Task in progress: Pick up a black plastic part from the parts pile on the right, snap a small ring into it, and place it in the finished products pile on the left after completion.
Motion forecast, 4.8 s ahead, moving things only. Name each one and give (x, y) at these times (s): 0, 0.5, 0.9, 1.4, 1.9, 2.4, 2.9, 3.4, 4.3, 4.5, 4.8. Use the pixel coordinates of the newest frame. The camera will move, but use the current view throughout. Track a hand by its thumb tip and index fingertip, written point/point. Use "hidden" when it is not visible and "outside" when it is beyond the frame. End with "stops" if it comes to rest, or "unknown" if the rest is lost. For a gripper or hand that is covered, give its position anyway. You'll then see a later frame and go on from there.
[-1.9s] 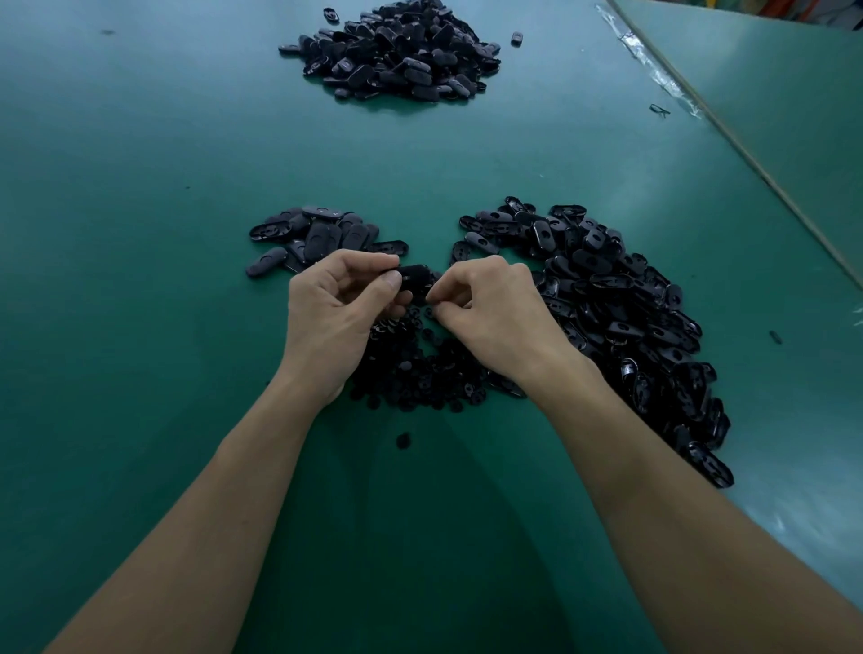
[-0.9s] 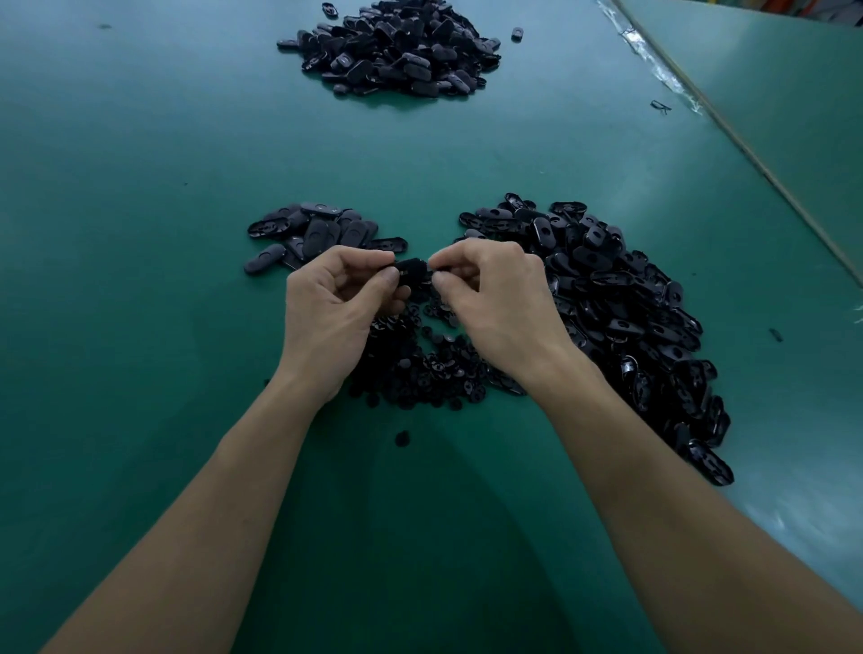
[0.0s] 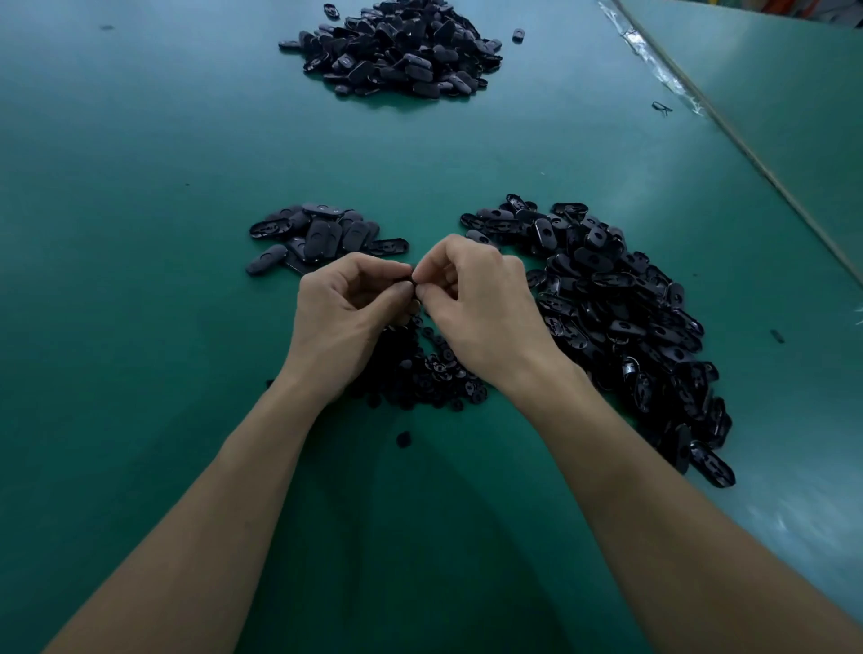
right hand: (426, 280)/(412, 276) (430, 272)/(432, 265) (429, 284)/(426, 284) (428, 282)/(434, 284) (430, 276)/(431, 285) (427, 288)/(408, 289) (426, 281)/(414, 265) (425, 280)/(415, 272) (422, 283)/(415, 274) (423, 284)/(417, 277) (417, 274)/(415, 256)

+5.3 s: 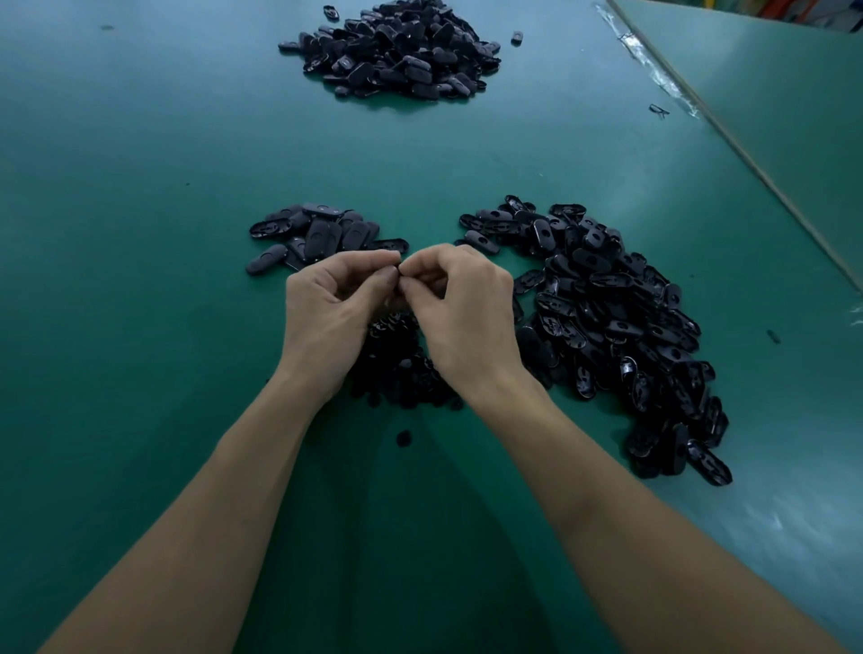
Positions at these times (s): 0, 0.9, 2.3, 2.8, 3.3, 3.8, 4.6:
left hand: (391, 274)/(400, 261) (398, 279)/(406, 262) (408, 295)/(413, 267) (409, 288)/(409, 268) (408, 289)/(409, 267) (409, 292)/(400, 266) (397, 280)/(390, 261)
right hand: (407, 278)/(399, 270) (415, 273)/(406, 260) (427, 272)/(431, 260) (421, 283)/(412, 285) (419, 281)/(409, 262) (424, 282)/(417, 272) (416, 271)/(418, 262)

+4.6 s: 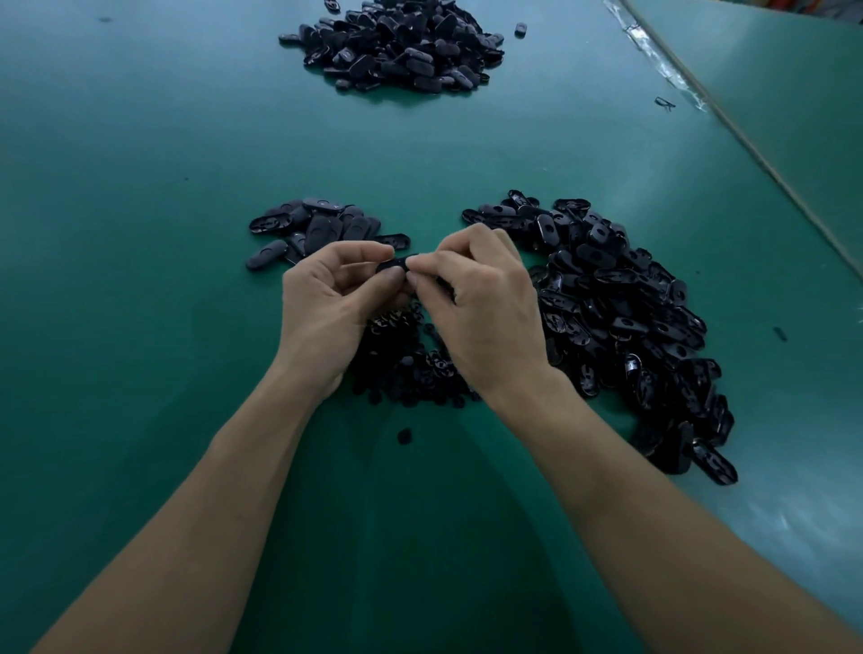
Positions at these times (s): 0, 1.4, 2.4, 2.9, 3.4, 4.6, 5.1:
black oval plastic part: (396, 266) (414, 271) (413, 269) (415, 271) (411, 274) stops
left hand: (399, 276)/(391, 256) (402, 278)/(406, 255) (400, 277)/(403, 253) (400, 277)/(405, 257) (403, 283)/(408, 260) (410, 286)/(410, 261) (416, 290)/(409, 264)
right hand: (418, 266)/(420, 257) (432, 275)/(426, 253) (439, 286)/(444, 266) (440, 272)/(443, 264) (430, 267)/(419, 265) (427, 285)/(415, 267) (427, 288)/(422, 274)

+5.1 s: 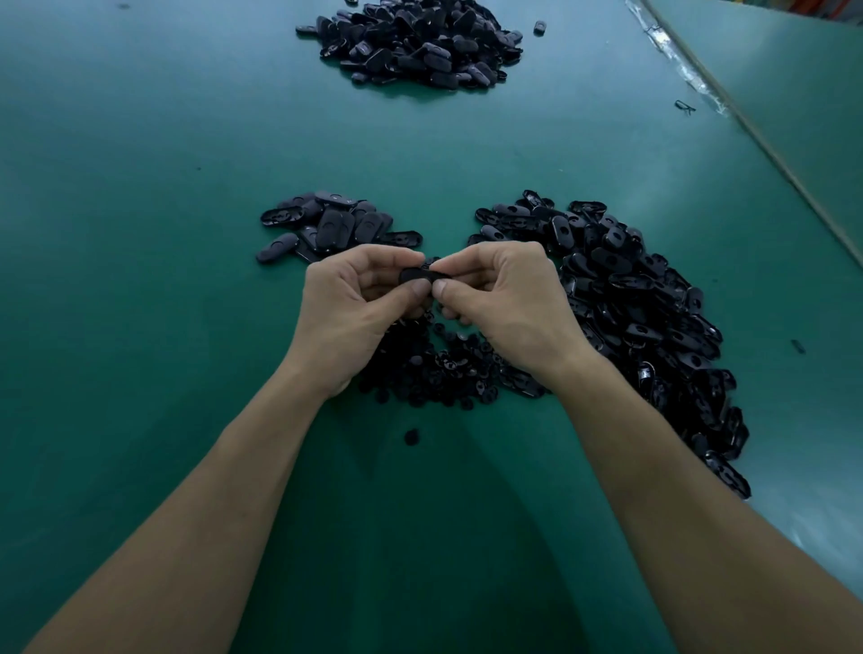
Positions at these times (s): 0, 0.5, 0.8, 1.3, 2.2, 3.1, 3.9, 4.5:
black oval plastic part: (422, 275) (422, 280) (393, 247) (369, 240) (324, 225) stops
black oval plastic part: hidden hidden hidden hidden (504, 268) (415, 260) (416, 256) (424, 268)
left hand: (427, 288)/(422, 261) (426, 292)/(420, 266) (393, 260)/(389, 239) (374, 261)/(344, 197) (412, 266)/(409, 248) (431, 279)/(423, 255) (408, 265)/(411, 243) (418, 277)/(422, 249)
right hand: (438, 286)/(434, 273) (441, 287)/(428, 275) (502, 273)/(504, 242) (539, 276)/(530, 266) (521, 247)/(505, 234) (438, 277)/(430, 273) (439, 301)/(446, 305) (448, 261)/(443, 252)

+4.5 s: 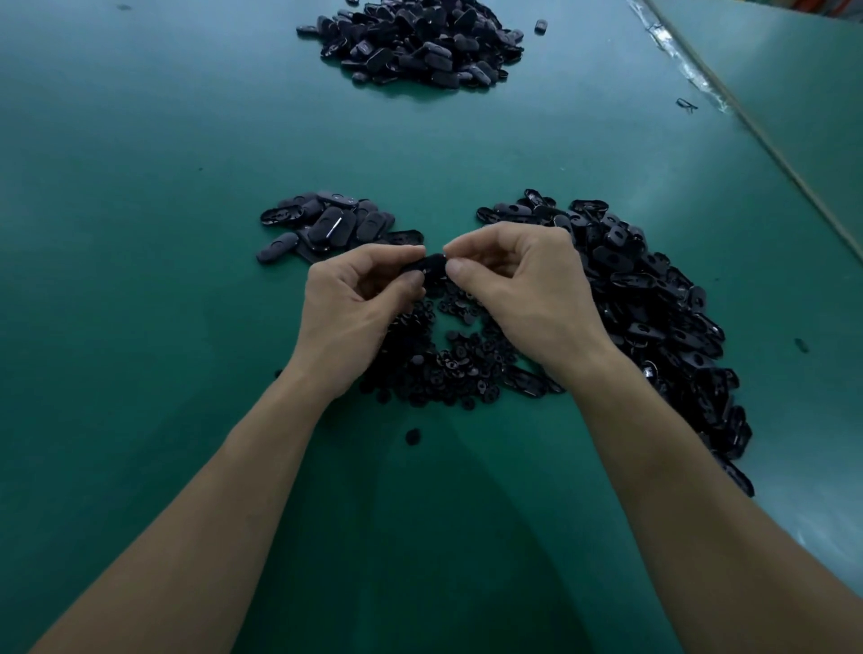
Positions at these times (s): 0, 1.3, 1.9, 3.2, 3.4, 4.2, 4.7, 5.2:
black oval plastic part: (426, 268) (422, 275) (422, 276) (429, 280) (430, 280) (354, 220) (348, 227) (342, 236)
small black ring: (446, 259) (431, 273) hidden hidden hidden hidden hidden hidden
left hand: (420, 277)/(424, 249) (428, 287)/(431, 262) (433, 282)/(432, 266) (433, 293)/(430, 272) (435, 291)/(433, 269) (375, 256)/(339, 213) (390, 264)/(391, 232) (431, 275)/(425, 253)
right hand: (450, 261)/(445, 252) (445, 267)/(427, 264) (450, 273)/(433, 273) (444, 285)/(435, 273) (450, 283)/(438, 272) (495, 295)/(512, 283) (487, 311)/(500, 300) (498, 257)/(482, 233)

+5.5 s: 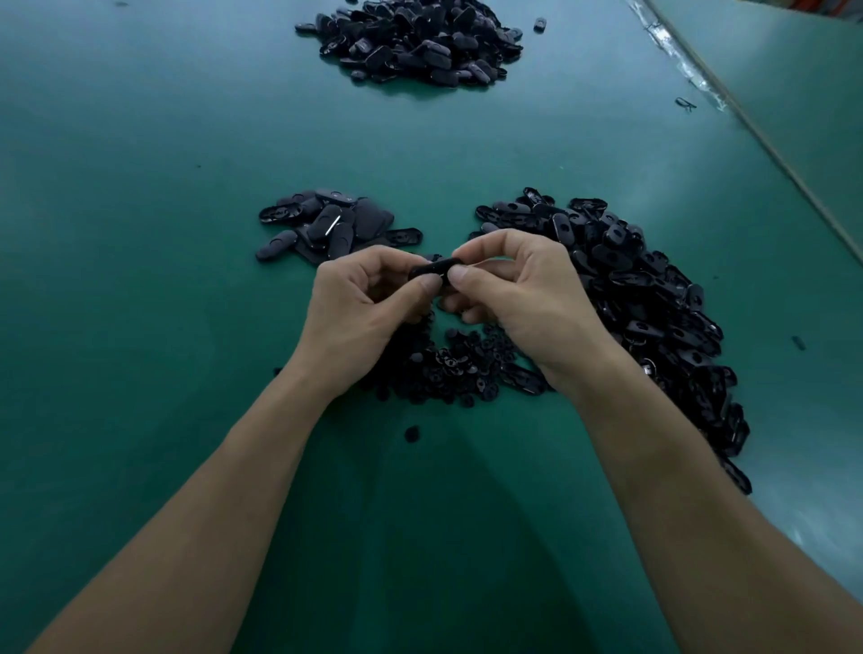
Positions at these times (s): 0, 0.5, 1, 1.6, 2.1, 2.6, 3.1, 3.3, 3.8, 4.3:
black oval plastic part: (436, 268) (425, 264) (423, 262) (408, 248) (420, 267) (419, 269) (419, 271) (421, 272) (427, 277) (429, 275)
small black ring: hidden hidden hidden (437, 282) (441, 263) (426, 265) (423, 271) (427, 269) hidden hidden
left hand: (437, 280)/(432, 271) (409, 258)/(418, 249) (406, 259)/(411, 246) (393, 252)/(395, 238) (409, 266)/(410, 252) (414, 271)/(416, 255) (414, 270)/(415, 256) (414, 271)/(416, 256) (423, 279)/(426, 264) (429, 290)/(431, 270)
right hand: (451, 272)/(456, 264) (459, 249)/(450, 291) (416, 308)/(415, 298) (443, 271)/(438, 289) (437, 266)/(431, 244) (432, 266)/(426, 270) (429, 274)/(421, 269) (436, 264)/(417, 262) (442, 265)/(422, 262) (448, 271)/(449, 255)

